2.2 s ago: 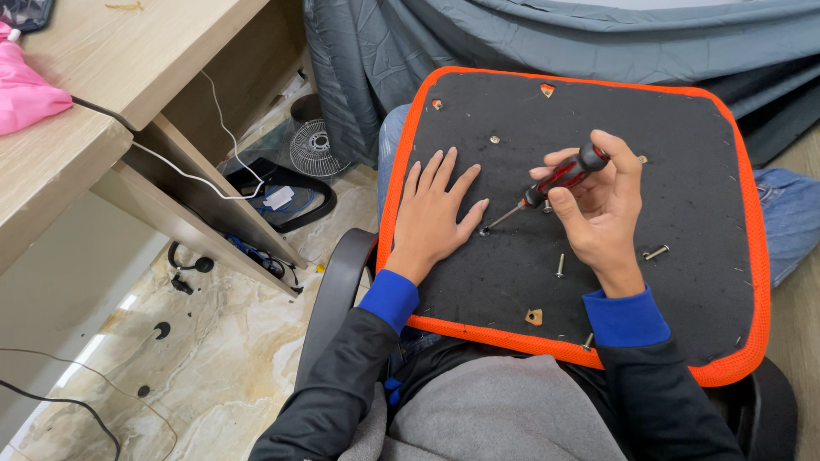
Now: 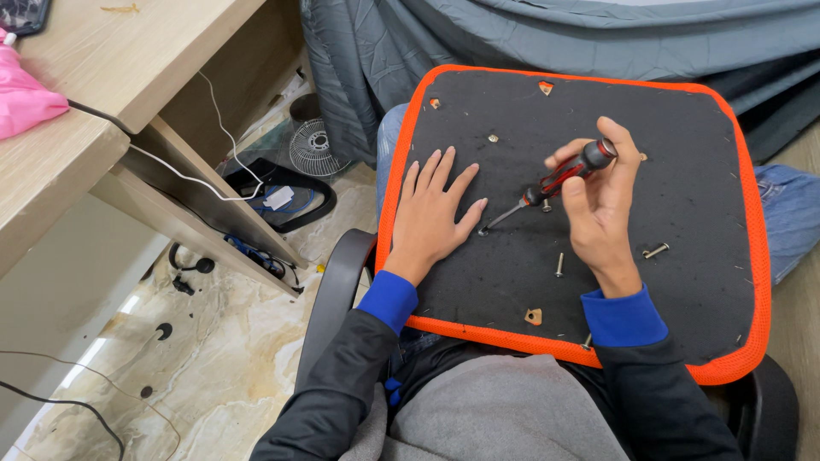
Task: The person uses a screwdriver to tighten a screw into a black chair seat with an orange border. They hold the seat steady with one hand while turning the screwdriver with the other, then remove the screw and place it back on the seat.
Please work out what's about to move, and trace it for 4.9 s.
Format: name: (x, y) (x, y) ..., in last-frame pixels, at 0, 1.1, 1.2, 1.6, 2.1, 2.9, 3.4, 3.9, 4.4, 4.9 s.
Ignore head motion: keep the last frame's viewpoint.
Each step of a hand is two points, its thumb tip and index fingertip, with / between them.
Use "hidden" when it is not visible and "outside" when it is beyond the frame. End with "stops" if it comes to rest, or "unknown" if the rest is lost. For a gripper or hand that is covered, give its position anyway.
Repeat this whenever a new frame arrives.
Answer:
right hand: (567, 179)/(603, 123) (553, 180)/(599, 129) (563, 180)/(604, 130) (565, 186)/(604, 134) (563, 182)/(603, 127) (553, 183)/(598, 126) (553, 180)/(603, 133) (563, 184)/(602, 133) (549, 190)/(599, 137) (560, 187)/(604, 132)

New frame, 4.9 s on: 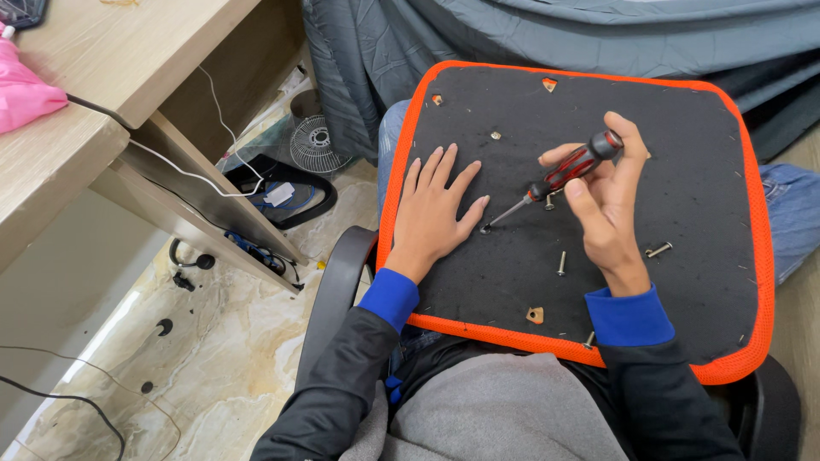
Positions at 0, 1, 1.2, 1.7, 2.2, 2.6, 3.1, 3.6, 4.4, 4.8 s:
right hand: (563, 184)/(608, 129) (560, 181)/(612, 130) (550, 187)/(606, 132) (562, 175)/(611, 121) (553, 188)/(603, 136) (553, 182)/(602, 133) (561, 180)/(609, 127) (551, 182)/(607, 131) (562, 174)/(607, 127) (572, 167)/(612, 123)

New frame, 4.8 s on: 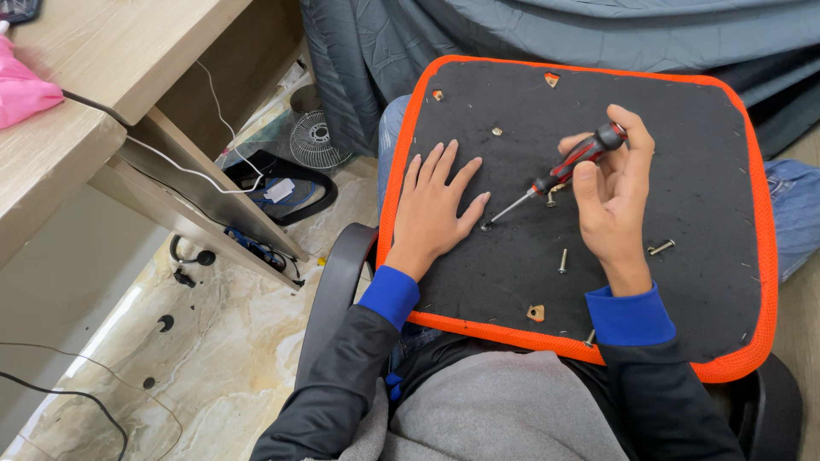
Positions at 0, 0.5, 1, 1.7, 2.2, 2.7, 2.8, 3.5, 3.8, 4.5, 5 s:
right hand: (572, 163)/(613, 118) (581, 168)/(611, 121) (573, 159)/(610, 115) (568, 168)/(611, 117) (571, 164)/(611, 115) (573, 173)/(606, 115) (567, 179)/(600, 123) (579, 173)/(603, 120) (573, 171)/(606, 117) stops

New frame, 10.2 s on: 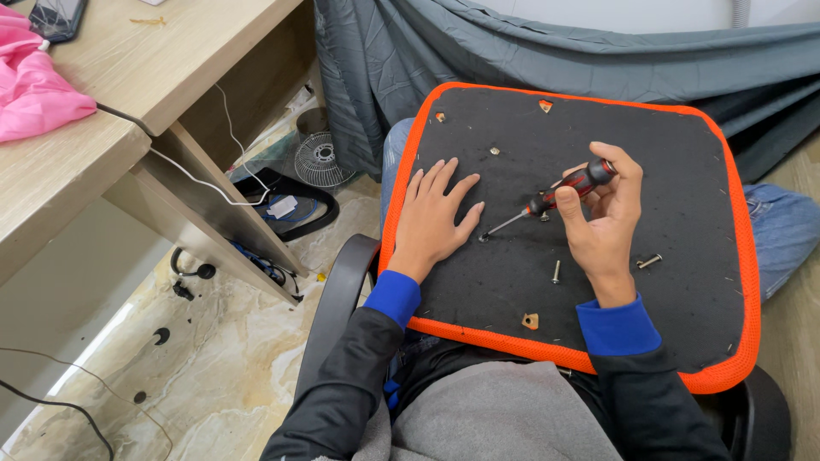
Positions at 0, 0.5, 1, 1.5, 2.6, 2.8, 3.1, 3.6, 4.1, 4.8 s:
left hand: (479, 206)/(474, 175) (479, 207)/(474, 176) (478, 208)/(474, 177) (479, 207)/(474, 176) (478, 208)/(474, 177) (478, 208)/(474, 177) (477, 208)/(473, 177) (550, 382)/(542, 364) outside/(537, 457) outside/(516, 448)
right hand: (560, 185)/(594, 141) (575, 185)/(604, 140) (567, 191)/(597, 139) (555, 187)/(596, 140) (553, 189)/(593, 144) (571, 190)/(602, 141) (560, 193)/(600, 143) (574, 185)/(600, 145) (567, 196)/(602, 154) (568, 201)/(611, 152)

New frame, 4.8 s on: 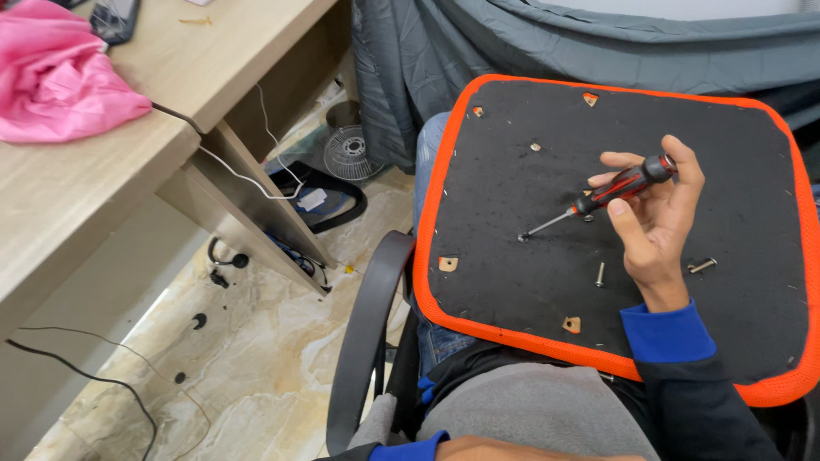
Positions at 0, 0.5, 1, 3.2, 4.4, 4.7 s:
left hand: outside (583, 373)/(574, 363) (526, 245)/(521, 199) unknown
right hand: (611, 200)/(663, 148) (607, 204)/(658, 156) (589, 207)/(656, 162) (583, 201)/(644, 154) (613, 197)/(652, 156) (604, 198)/(650, 158)

